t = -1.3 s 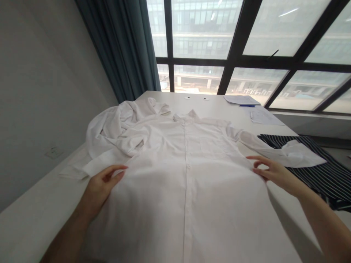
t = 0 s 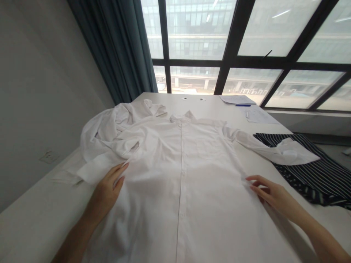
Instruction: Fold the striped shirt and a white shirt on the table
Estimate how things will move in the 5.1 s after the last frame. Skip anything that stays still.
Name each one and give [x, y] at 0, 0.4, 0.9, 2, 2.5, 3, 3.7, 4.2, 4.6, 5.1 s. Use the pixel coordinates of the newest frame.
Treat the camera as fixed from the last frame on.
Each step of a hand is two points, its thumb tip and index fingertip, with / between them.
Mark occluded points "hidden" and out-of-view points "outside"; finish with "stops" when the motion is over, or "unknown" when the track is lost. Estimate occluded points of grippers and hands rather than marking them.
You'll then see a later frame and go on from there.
left hand: [124, 176]/[129, 165] [123, 176]/[129, 165] [121, 176]/[128, 164] [67, 121]/[69, 122] [134, 144]/[132, 143] [175, 151]/[176, 146] [164, 158]/[163, 148] [186, 175]/[187, 159] [186, 175]/[188, 159] unknown
right hand: [249, 186]/[246, 183] [247, 185]/[244, 181] [248, 185]/[245, 182] [227, 167]/[221, 161] [217, 157]/[215, 149] [198, 154]/[194, 148] [216, 156]/[216, 147] [195, 209]/[186, 187] [211, 244]/[195, 221] [229, 195]/[224, 176]

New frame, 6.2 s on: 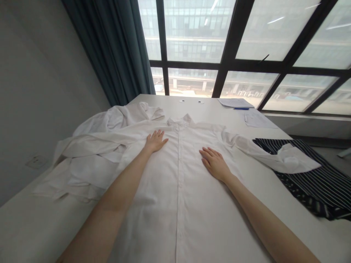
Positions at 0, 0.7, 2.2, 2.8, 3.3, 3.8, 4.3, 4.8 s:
left hand: [167, 138]/[164, 132] [171, 131]/[169, 125] [176, 138]/[174, 132] [182, 143]/[180, 135] [182, 143]/[180, 135] [182, 143]/[179, 135] [178, 142]/[175, 134] [162, 137]/[160, 132]
right hand: [203, 159]/[200, 151] [203, 158]/[199, 151] [203, 159]/[200, 151] [199, 153]/[195, 146] [189, 135]/[188, 130] [200, 132]/[200, 127] [194, 140]/[196, 134] [196, 139]/[196, 136]

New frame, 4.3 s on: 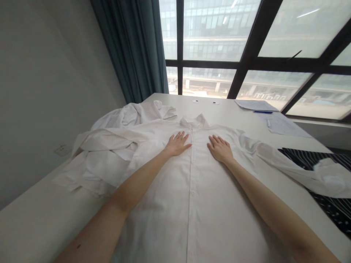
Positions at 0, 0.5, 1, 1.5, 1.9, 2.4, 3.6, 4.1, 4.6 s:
white button-up shirt: [191, 180] [190, 185] [191, 189] [191, 197] [192, 205] [192, 207] [192, 203] [192, 203] [192, 199]
left hand: [190, 144]/[187, 134] [174, 137]/[173, 131] [192, 164]/[191, 152] [163, 165]/[165, 154] [190, 214]/[192, 188] [142, 217]/[147, 190] [129, 261]/[134, 225] [146, 216]/[152, 199] [198, 187]/[201, 171]
right hand: [209, 143]/[210, 136] [211, 142]/[210, 138] [203, 165]/[202, 154] [245, 179]/[244, 166] [211, 213]/[206, 189] [263, 237]/[264, 208] outside/[271, 253] [330, 236]/[321, 212] unknown

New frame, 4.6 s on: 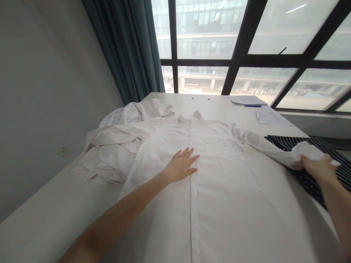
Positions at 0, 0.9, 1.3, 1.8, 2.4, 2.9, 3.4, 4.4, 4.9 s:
white button-up shirt: [192, 178] [192, 175] [191, 176] [191, 176] [191, 175] [191, 175] [190, 175] [190, 170] [190, 171]
left hand: [196, 170]/[198, 157] [180, 146]/[186, 141] [199, 160]/[194, 166] [160, 163]/[164, 162] [156, 174]/[161, 170] [150, 171]/[154, 175] [164, 161]/[167, 160] [201, 137]/[205, 134] [197, 134]/[202, 131]

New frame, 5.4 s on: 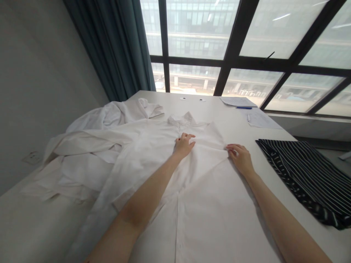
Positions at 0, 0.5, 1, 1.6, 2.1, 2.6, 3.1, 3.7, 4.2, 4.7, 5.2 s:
left hand: [193, 142]/[194, 137] [191, 142]/[195, 139] [188, 141]/[195, 140] [188, 141]/[195, 140] [188, 141]/[195, 140] [187, 147]/[191, 142] [152, 174]/[158, 164] [170, 211]/[172, 209] [176, 211]/[179, 213] [173, 195]/[182, 188] [188, 219]/[194, 189]
right hand: [230, 151]/[225, 148] [232, 153]/[223, 144] [232, 153]/[224, 147] [233, 152]/[227, 148] [233, 152]/[227, 141] [233, 151]/[225, 143] [232, 151]/[225, 144] [235, 154]/[227, 145] [236, 154]/[229, 149] [229, 152]/[222, 146] [203, 153]/[199, 145]

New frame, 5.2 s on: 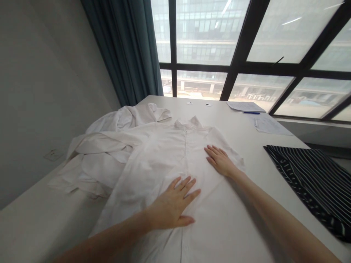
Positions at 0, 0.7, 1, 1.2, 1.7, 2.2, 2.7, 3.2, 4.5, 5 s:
white button-up shirt: [184, 183] [184, 186] [184, 188] [185, 187] [185, 184] [185, 182] [185, 183] [185, 184] [184, 193] [184, 193]
left hand: [193, 221]/[200, 192] [157, 248]/[181, 218] [175, 216]/[179, 216] [195, 197]/[200, 190] [202, 200]/[210, 184] [203, 201]/[209, 184] [202, 201]/[209, 183] [203, 202]/[209, 183] [159, 209]/[163, 206] [157, 205]/[164, 204]
right hand: [209, 157]/[205, 149] [218, 148]/[217, 141] [218, 148]/[217, 141] [218, 148]/[217, 141] [214, 144]/[211, 138] [214, 136]/[214, 131] [210, 137]/[211, 132] [210, 147]/[209, 140] [180, 201]/[174, 193] [179, 198]/[177, 196]

